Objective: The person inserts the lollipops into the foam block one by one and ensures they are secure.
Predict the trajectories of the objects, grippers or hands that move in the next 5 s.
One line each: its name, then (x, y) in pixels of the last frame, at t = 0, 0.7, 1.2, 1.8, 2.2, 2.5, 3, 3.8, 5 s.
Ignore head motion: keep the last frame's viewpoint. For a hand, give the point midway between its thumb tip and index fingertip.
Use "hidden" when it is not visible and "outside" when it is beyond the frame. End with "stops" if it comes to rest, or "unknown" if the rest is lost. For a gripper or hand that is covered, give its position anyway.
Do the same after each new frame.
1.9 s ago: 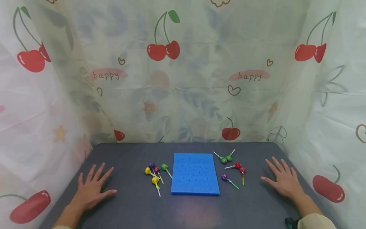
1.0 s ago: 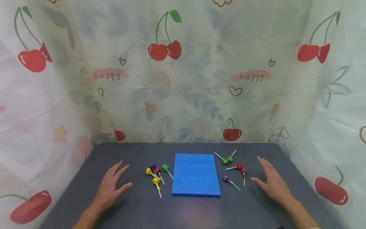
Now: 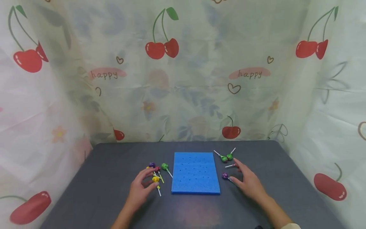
purple lollipop with green stick: (225, 176) (225, 176) (226, 175) (224, 171) (222, 166) (220, 164) (219, 158) (214, 148) (209, 149)
left hand: (158, 173) (172, 177) (176, 178) stops
right hand: (230, 166) (221, 172) (219, 173) (220, 169) (218, 164) (217, 161) (216, 156) (212, 146) (207, 146)

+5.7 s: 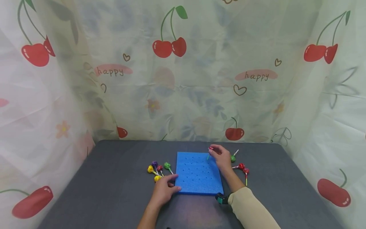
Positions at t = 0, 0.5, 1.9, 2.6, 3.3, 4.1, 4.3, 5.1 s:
right hand: (209, 147) (208, 148) (218, 149) (223, 155) stops

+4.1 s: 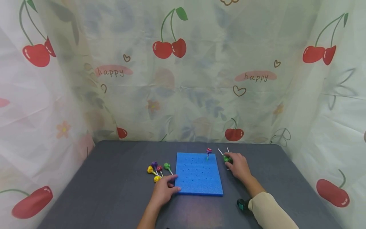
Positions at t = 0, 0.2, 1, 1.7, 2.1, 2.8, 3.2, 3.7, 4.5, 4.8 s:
green lollipop with white stick: (226, 159) (226, 159) (225, 159) (221, 160) (217, 159) (212, 157) stops
right hand: (224, 157) (224, 156) (222, 158) (218, 159) (215, 157) (209, 156) stops

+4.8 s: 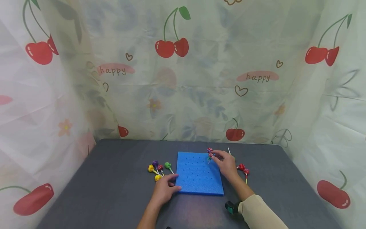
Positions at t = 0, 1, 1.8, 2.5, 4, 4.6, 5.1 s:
green lollipop with white stick: (230, 152) (230, 152) (230, 152) (232, 158) (229, 160) (224, 159) (224, 157)
right hand: (211, 153) (221, 153) (229, 156) (228, 158) (226, 157) (220, 156) (220, 155)

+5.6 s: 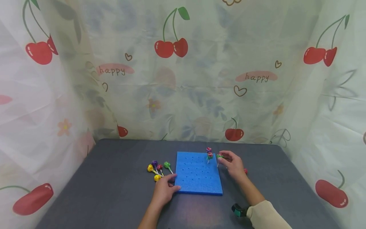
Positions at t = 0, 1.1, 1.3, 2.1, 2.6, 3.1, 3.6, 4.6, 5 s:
green lollipop with white stick: (220, 156) (214, 158) (213, 159) (212, 160) stops
right hand: (218, 154) (213, 155) (212, 156) (211, 157) (211, 158) (213, 158) (219, 159) (235, 161) (237, 161)

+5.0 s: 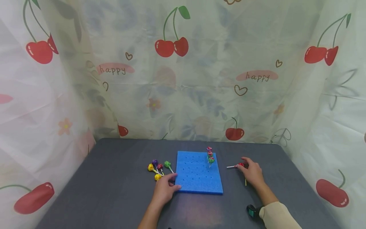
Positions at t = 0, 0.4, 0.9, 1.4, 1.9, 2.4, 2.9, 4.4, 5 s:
red lollipop with white stick: (241, 165) (240, 165) (239, 162) (235, 156) (230, 154) (226, 157) (221, 161) (213, 163) (210, 164)
right hand: (238, 160) (238, 160) (237, 158) (233, 153) (227, 151) (223, 155) (219, 159) (211, 162) (209, 162)

